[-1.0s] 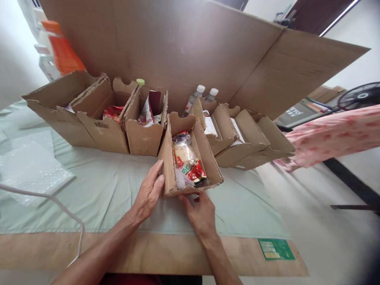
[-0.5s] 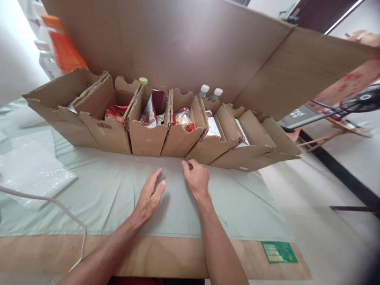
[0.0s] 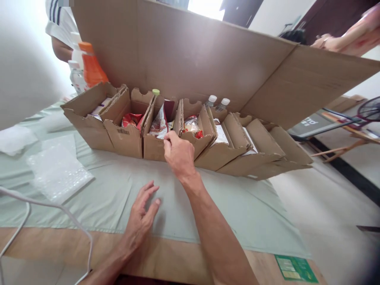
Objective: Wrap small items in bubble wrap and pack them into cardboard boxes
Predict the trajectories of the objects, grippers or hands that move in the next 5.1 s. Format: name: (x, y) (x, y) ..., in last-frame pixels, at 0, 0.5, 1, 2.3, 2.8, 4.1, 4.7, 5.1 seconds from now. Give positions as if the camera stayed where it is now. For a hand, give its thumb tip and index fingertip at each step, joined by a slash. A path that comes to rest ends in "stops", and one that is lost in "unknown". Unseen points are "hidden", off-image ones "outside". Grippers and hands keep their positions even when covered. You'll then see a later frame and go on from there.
cardboard box with white and maroon pouch: (161, 129) (182, 228) (200, 216) (206, 172) stops
long bubble wrap strip: (61, 173) (61, 173) (61, 173) (61, 173) (61, 169) (172, 222) (172, 221) (167, 239)
left hand: (158, 198)/(159, 188) (126, 204)/(123, 189) (154, 223)/(152, 206) (160, 274)/(164, 254) (163, 254)/(166, 252) (163, 229)/(171, 225) (130, 211)/(128, 198) (120, 199)/(123, 193)
right hand: (166, 141)/(163, 139) (246, 262)/(241, 257) (217, 249)/(216, 230) (153, 243)/(142, 240) (62, 164)/(51, 163) (181, 235)/(174, 223) (216, 224)/(214, 215) (211, 257)/(207, 245)

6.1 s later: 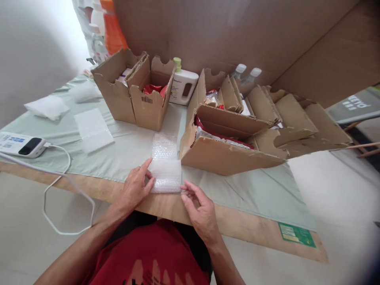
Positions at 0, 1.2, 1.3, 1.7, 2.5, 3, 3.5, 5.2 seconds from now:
cardboard box with white and maroon pouch: (229, 145) (229, 145) (229, 145) (229, 145) (229, 145) (229, 145) (231, 144) (216, 171)
long bubble wrap strip: (165, 168) (159, 172) (159, 173) (158, 169) (161, 175) (169, 188) (304, 128) (207, 154)
left hand: (150, 177)/(152, 158) (150, 195)/(151, 193) (150, 190)/(151, 185) (150, 183)/(151, 175) (147, 185)/(145, 174) (168, 191)/(169, 185) (222, 135)/(220, 128) (190, 179)/(177, 155)
right hand: (184, 193)/(183, 179) (172, 192)/(167, 185) (173, 188)/(170, 180) (168, 188)/(162, 183) (167, 181)/(165, 174) (180, 200)/(179, 192) (317, 138)/(321, 132) (231, 188)/(243, 165)

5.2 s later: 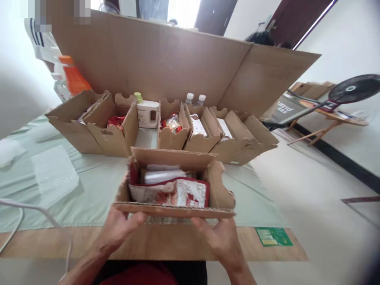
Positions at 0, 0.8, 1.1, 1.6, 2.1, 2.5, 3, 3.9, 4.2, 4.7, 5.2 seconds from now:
cardboard box with white and maroon pouch: (175, 188) (197, 157) (150, 177) (118, 165) (128, 158) (140, 141) (142, 122) stops
cardboard box with red snack bag: (114, 126) (114, 126) (114, 126) (114, 126) (114, 126) (114, 126) (114, 126) (105, 170) (155, 208) (173, 164) (175, 156)
long bubble wrap strip: (163, 174) (178, 146) (140, 169) (113, 163) (124, 163) (135, 146) (139, 121) stops
left hand: (143, 205)/(138, 180) (164, 182)/(140, 137) (131, 199)/(106, 174) (120, 207)/(87, 183) (139, 220)/(118, 193) (157, 187)/(137, 167) (152, 163)/(141, 148) (78, 210)/(60, 194) (105, 224)/(97, 201) (143, 191)/(141, 174) (135, 200)/(139, 185)
right hand: (184, 205)/(194, 178) (217, 180)/(218, 163) (176, 186)/(178, 165) (152, 154)/(161, 141) (155, 149)/(155, 138) (167, 156)/(158, 157) (164, 156)/(159, 159) (137, 190)/(131, 192) (211, 216)/(213, 191) (189, 189)/(191, 187) (187, 203)/(186, 197)

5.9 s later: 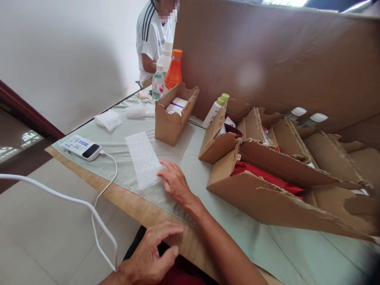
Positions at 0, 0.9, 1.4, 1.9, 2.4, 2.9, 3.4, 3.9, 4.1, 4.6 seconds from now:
bubble wrap strip: (144, 158) (225, 236) (226, 234) (208, 230) (194, 209) (191, 192) (189, 203) (186, 212) (185, 208) (193, 228)
left hand: (173, 249)/(184, 233) (205, 226)/(213, 225) (196, 212)/(198, 203) (189, 189)/(188, 175) (184, 259)/(194, 226) (180, 202)/(184, 188) (179, 217)/(184, 208) (179, 221)/(184, 211) (179, 205)/(179, 196) (194, 227)/(185, 200)
right hand: (163, 177)/(158, 179) (223, 238)/(217, 224) (275, 258)/(268, 245) (241, 272)/(235, 241) (212, 245)/(197, 236) (200, 226)/(192, 212) (202, 223)/(197, 213) (195, 227)/(188, 216) (192, 227)/(188, 215) (203, 240)/(205, 219)

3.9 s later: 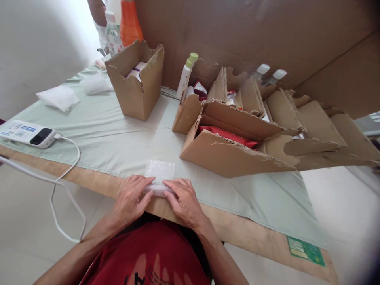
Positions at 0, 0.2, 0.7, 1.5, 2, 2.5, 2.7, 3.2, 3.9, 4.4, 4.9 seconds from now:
cardboard box with red snack bag: (233, 143) (233, 143) (233, 143) (236, 150) (239, 146) (227, 145) (228, 147) (243, 121) (303, 160) (141, 141) (139, 125)
bubble wrap strip: (159, 179) (159, 175) (165, 190) (260, 139) (203, 144) (204, 140) (206, 139) (216, 142) (238, 148) (126, 153) (142, 147)
left hand: (151, 187)/(156, 178) (151, 174)/(151, 166) (162, 188)/(158, 169) (202, 158)/(214, 155) (201, 156)/(215, 145) (203, 160)/(189, 134) (209, 157)/(197, 143) (214, 140)/(200, 116) (232, 171)/(217, 149) (137, 172)/(121, 157) unknown
right hand: (167, 189)/(160, 182) (164, 190)/(160, 180) (172, 197)/(175, 180) (293, 131)/(277, 133) (202, 133)/(207, 137) (261, 178)/(271, 166) (250, 173)/(249, 163) (283, 165)/(280, 146) (330, 203)/(331, 178) (181, 142)/(188, 124) (167, 128)/(171, 113)

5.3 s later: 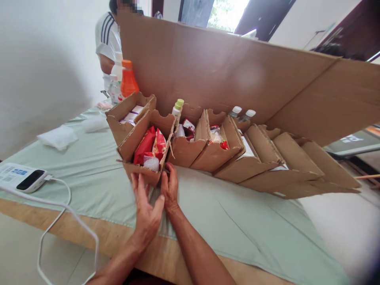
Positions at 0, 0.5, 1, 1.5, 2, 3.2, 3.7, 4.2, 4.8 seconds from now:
cardboard box with red snack bag: (148, 149) (158, 130) stops
cardboard box with white and purple packs: (129, 116) (129, 116) (131, 121) (117, 164) (152, 192) hidden hidden (240, 190) (234, 190)
curled white bubble wrap piece: (58, 138) (58, 138) (58, 138) (58, 138) (58, 138) (58, 138) (74, 139) (137, 175) (179, 222)
left hand: (160, 192)/(140, 172) (156, 187)/(157, 179) (132, 213)/(137, 205) (87, 202)/(68, 186) (120, 214)/(102, 189) (83, 154)/(81, 147) (74, 141)/(68, 138) (135, 207)/(147, 204) (190, 240)/(196, 224)
right hand: (165, 172)/(164, 163) (163, 173)/(159, 168) (125, 131)/(125, 122) (141, 191)/(135, 193) (201, 251)/(214, 212) unknown

